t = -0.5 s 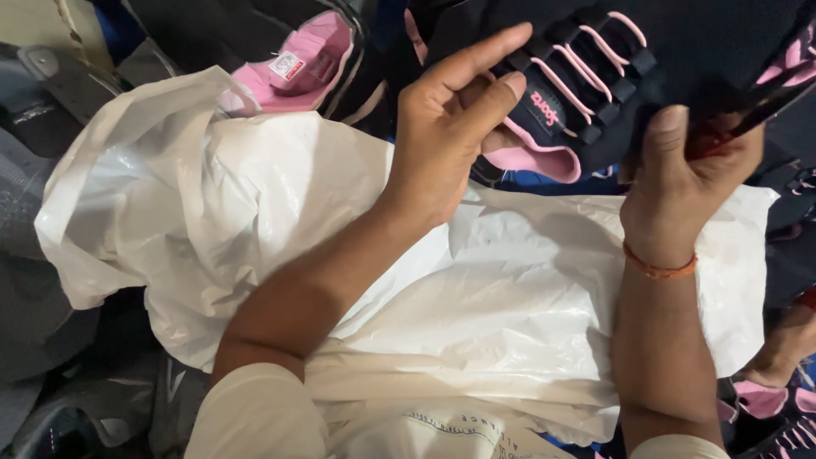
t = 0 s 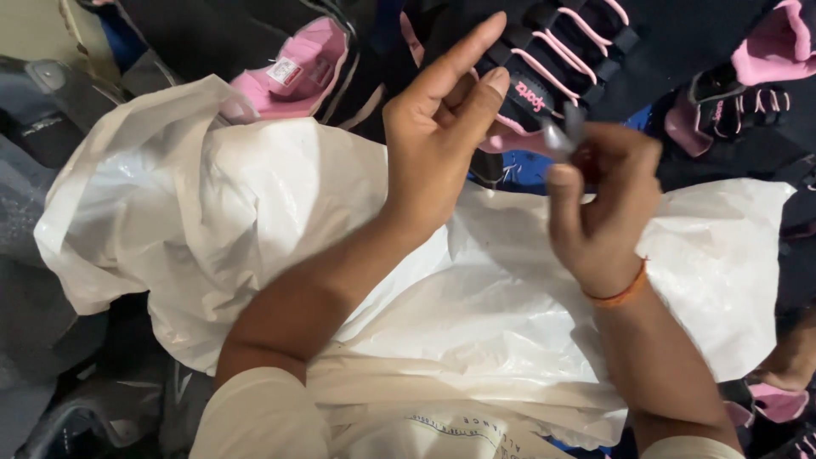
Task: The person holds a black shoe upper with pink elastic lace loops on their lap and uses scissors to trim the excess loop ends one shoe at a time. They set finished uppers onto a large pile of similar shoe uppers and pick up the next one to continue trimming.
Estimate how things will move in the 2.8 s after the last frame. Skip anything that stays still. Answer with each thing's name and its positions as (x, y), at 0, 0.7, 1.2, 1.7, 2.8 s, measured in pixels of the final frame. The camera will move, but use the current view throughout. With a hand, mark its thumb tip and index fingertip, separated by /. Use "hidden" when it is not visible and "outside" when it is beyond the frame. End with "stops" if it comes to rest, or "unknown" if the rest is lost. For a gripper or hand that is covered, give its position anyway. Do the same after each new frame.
black shoe upper with pink lace loops: (590, 42) (604, 54) (613, 62) (615, 66) (607, 83)
red-handled thread scissors: (573, 147) (564, 143) (567, 134) (580, 122) (561, 150)
left hand: (505, 85)/(499, 31) (519, 106)/(525, 65) (521, 109)/(534, 64) (528, 116)/(537, 68) (525, 113)/(545, 77)
right hand: (563, 165)/(596, 137) (537, 151)/(583, 136) (538, 139)/(583, 124) (566, 133)/(594, 114) (531, 167)/(574, 144)

